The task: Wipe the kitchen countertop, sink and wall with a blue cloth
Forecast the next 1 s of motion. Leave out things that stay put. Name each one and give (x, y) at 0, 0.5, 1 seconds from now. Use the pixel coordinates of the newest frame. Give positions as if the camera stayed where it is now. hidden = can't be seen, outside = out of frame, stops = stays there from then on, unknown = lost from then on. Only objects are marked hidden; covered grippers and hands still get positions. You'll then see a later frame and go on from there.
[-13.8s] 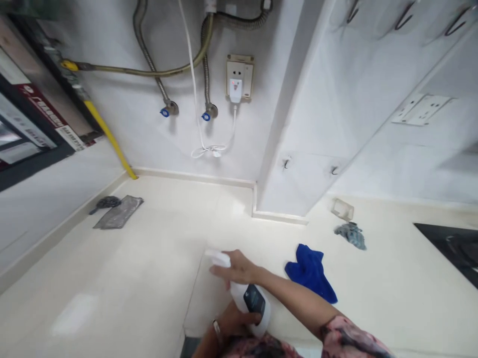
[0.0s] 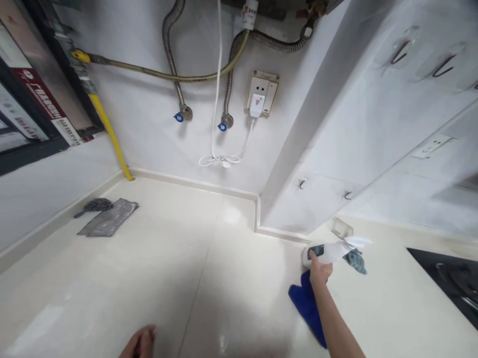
white spray bottle with dark label: (324, 254) (339, 250) hidden
blue cloth: (311, 306) (311, 306) (277, 283)

